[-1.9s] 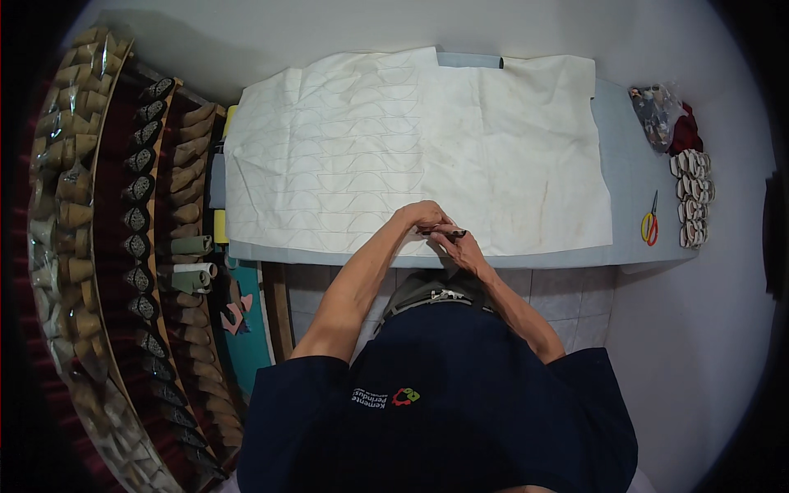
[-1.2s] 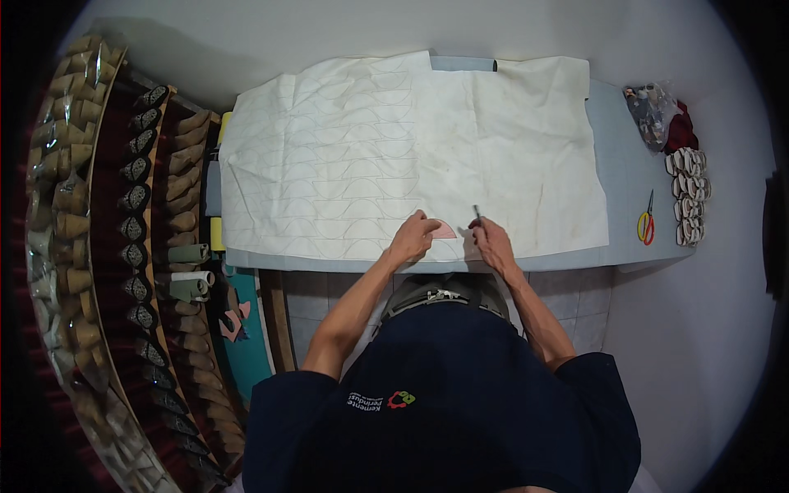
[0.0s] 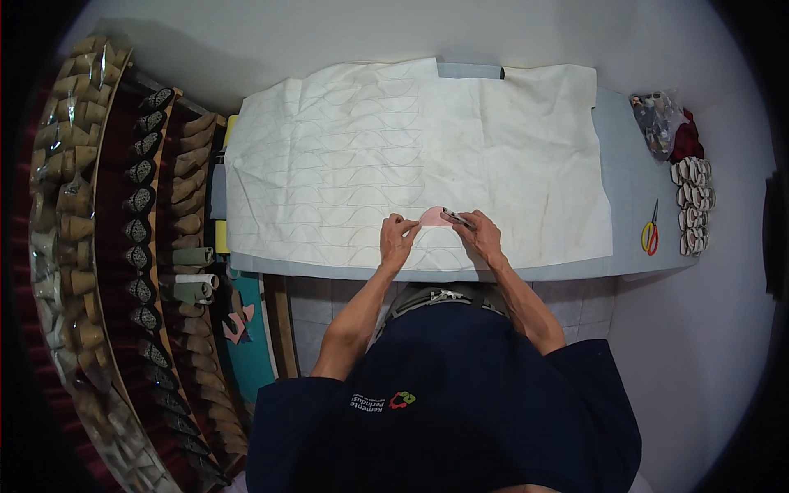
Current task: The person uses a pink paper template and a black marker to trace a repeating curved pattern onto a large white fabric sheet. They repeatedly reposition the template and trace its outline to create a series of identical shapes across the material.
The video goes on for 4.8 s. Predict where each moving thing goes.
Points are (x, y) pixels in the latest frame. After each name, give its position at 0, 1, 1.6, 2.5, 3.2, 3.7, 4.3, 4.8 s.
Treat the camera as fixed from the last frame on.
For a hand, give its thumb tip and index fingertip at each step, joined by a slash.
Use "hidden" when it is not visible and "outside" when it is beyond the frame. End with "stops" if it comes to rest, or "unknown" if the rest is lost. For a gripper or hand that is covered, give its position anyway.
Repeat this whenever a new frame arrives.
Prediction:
pink semicircular paper template: (435, 217) hidden hidden (438, 221) (438, 221) (435, 218) (436, 199) (435, 199)
black marker: (459, 218) (438, 204) (430, 206) (459, 226) (458, 222) (460, 218) (458, 199) (458, 198)
left hand: (420, 228)/(416, 223) (450, 249)/(443, 227) (453, 250)/(442, 236) (438, 217)/(447, 221) (436, 221)/(444, 222) (425, 228)/(425, 217) (420, 208)/(416, 204) (420, 208)/(416, 205)
right hand: (454, 226)/(460, 217) (431, 202)/(431, 209) (423, 209)/(429, 211) (449, 227)/(447, 225) (449, 224)/(449, 221) (462, 225)/(465, 215) (453, 207)/(459, 197) (453, 207)/(459, 198)

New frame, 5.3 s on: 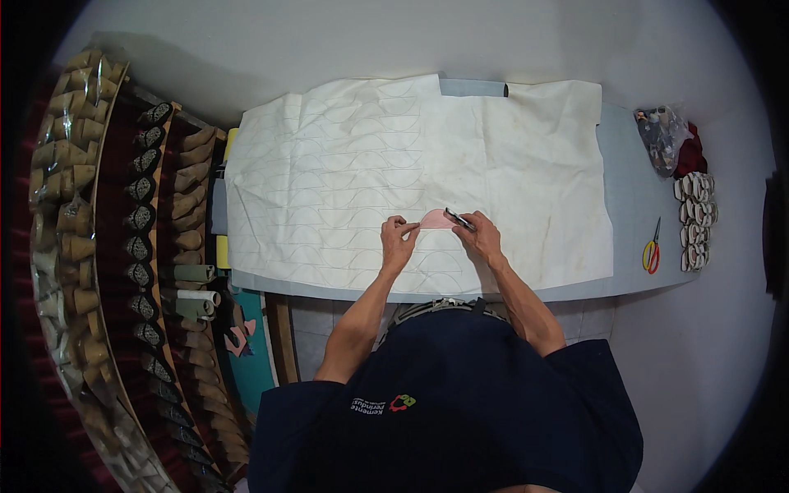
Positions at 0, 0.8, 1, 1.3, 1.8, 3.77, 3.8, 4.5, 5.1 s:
pink semicircular paper template: (436, 219) (435, 221) (436, 220) (440, 222) (440, 222) (440, 222) (440, 222) (435, 203) (435, 198)
black marker: (460, 219) (459, 221) (459, 220) (469, 186) (434, 207) (466, 221) (472, 220) (456, 205) (458, 203)
left hand: (421, 230)/(417, 225) (420, 228)/(417, 224) (422, 227)/(421, 220) (431, 237)/(436, 228) (451, 254)/(445, 237) (436, 222)/(447, 224) (435, 222)/(447, 224) (420, 216)/(416, 211) (421, 211)/(416, 207)
right hand: (455, 229)/(460, 219) (454, 230)/(458, 219) (456, 225)/(460, 216) (461, 182)/(463, 192) (425, 208)/(429, 215) (457, 223)/(459, 222) (463, 221)/(464, 221) (454, 214)/(458, 205) (454, 210)/(457, 202)

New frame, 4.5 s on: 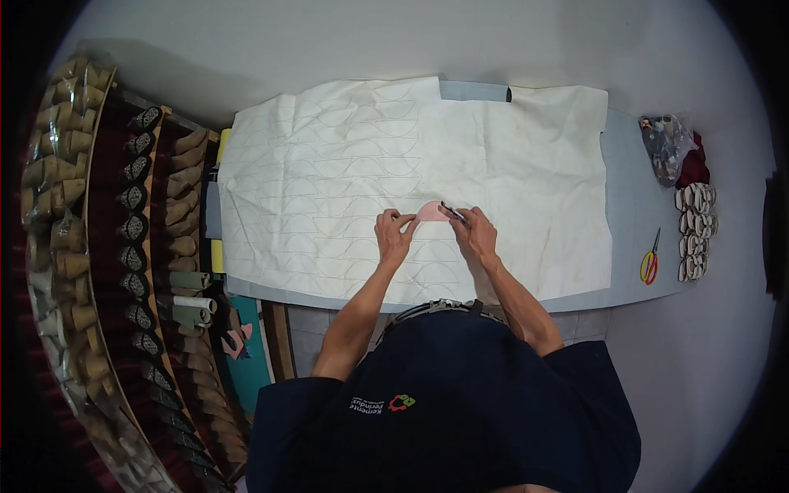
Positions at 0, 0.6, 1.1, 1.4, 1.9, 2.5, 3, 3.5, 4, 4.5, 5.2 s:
pink semicircular paper template: (433, 212) (433, 207) (435, 208) (439, 209) (439, 209) (439, 209) (439, 209) (439, 209) (439, 209) (439, 209) (453, 231)
black marker: (455, 213) (456, 211) (457, 209) (471, 179) (432, 194) (434, 190) (476, 224) (438, 214) (465, 212) (586, 241) (613, 273)
large white fabric sheet: (418, 190) (418, 190) (418, 190) (418, 190) (418, 190) (418, 190) (418, 190) (418, 190) (418, 190) (430, 191) (439, 197)
left hand: (418, 223)/(414, 218) (419, 218)/(414, 214) (420, 217)/(421, 211) (428, 228)/(433, 214) (453, 241)/(442, 218) (452, 241)/(445, 225) (433, 226)/(449, 213) (431, 209)/(442, 214) (430, 210)/(443, 213) (412, 241)/(408, 217) (432, 264)/(423, 236)
right hand: (452, 222)/(456, 213) (453, 218)/(456, 210) (455, 213)/(459, 209) (465, 174)/(463, 181) (423, 198)/(428, 204) (426, 195)/(434, 197) (465, 222)/(467, 221) (431, 216)/(430, 217) (456, 212)/(454, 212) (573, 246)/(588, 245) (600, 277)/(612, 276)

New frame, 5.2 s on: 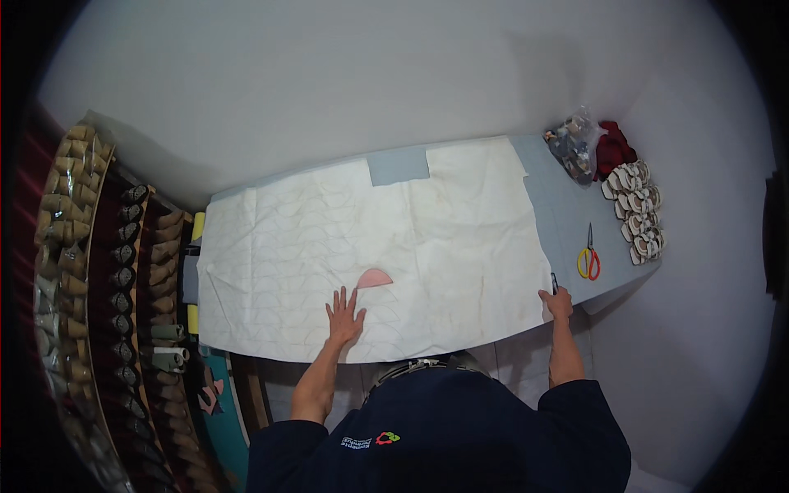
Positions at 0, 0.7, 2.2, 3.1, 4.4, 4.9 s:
black marker: (555, 285) (431, 309) (401, 272) (400, 272) (372, 256) (368, 254)
left hand: (366, 311)/(354, 287) (394, 308)/(386, 286) unknown
right hand: (540, 292)/(557, 288) (432, 319)/(434, 302) (397, 283)/(398, 263) (398, 284)/(396, 264) (364, 256)/(369, 262) (360, 256)/(367, 260)

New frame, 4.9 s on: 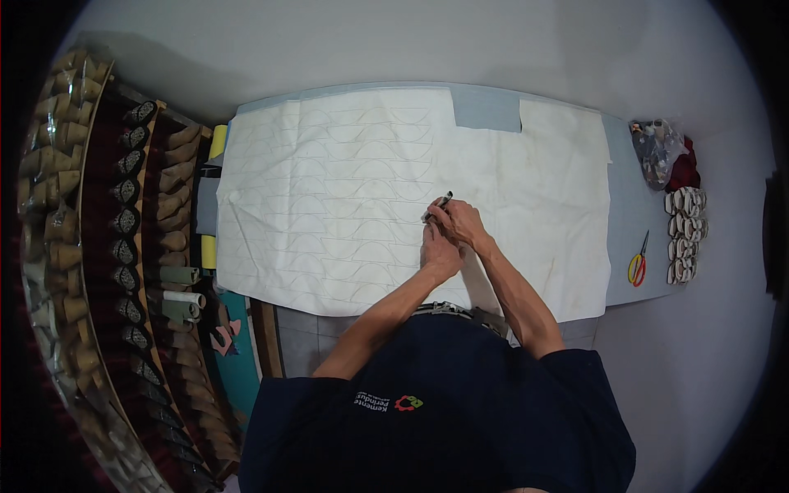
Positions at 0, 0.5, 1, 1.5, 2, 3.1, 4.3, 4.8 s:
pink semicircular paper template: hidden (444, 218) (444, 218) (444, 218) (446, 215) (442, 194) hidden hidden
black marker: (439, 206) (470, 214) (460, 228) (448, 222) (483, 213) (466, 200) (444, 182) (439, 183)
left hand: (461, 251)/(448, 226) (454, 244)/(454, 220) (444, 215)/(448, 222) (446, 218)/(443, 224) (446, 239)/(451, 221) (441, 240)/(438, 207) (460, 230)/(448, 198) (459, 232)/(448, 204)
right hand: (431, 208)/(435, 211) (465, 213)/(464, 211) (451, 227)/(449, 226) (444, 224)/(446, 223) (479, 221)/(481, 220) (465, 204)/(467, 201) (436, 182)/(437, 188) (430, 185)/(433, 191)

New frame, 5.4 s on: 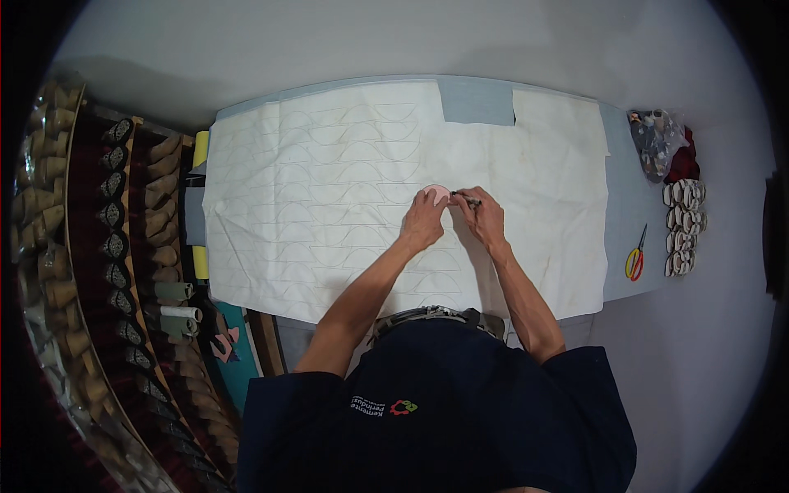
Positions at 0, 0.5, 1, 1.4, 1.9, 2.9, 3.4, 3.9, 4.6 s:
pink semicircular paper template: (438, 195) (438, 195) (438, 195) (437, 195) (431, 173) stops
black marker: (467, 198) (442, 205) (460, 201) (467, 194) (456, 175) (454, 178) (453, 150) (430, 165) (465, 173)
left hand: (436, 221)/(444, 201) (437, 200)/(435, 204) (433, 198)/(442, 201) (430, 219)/(438, 198) (420, 204)/(418, 184) unknown
right hand: (458, 196)/(459, 195) (434, 205)/(431, 203) (452, 201)/(454, 199) (469, 203)/(469, 198) (452, 183)/(458, 178) (452, 183)/(457, 178) (446, 148)/(443, 158) (421, 165)/(425, 172) (457, 168)/(456, 167)

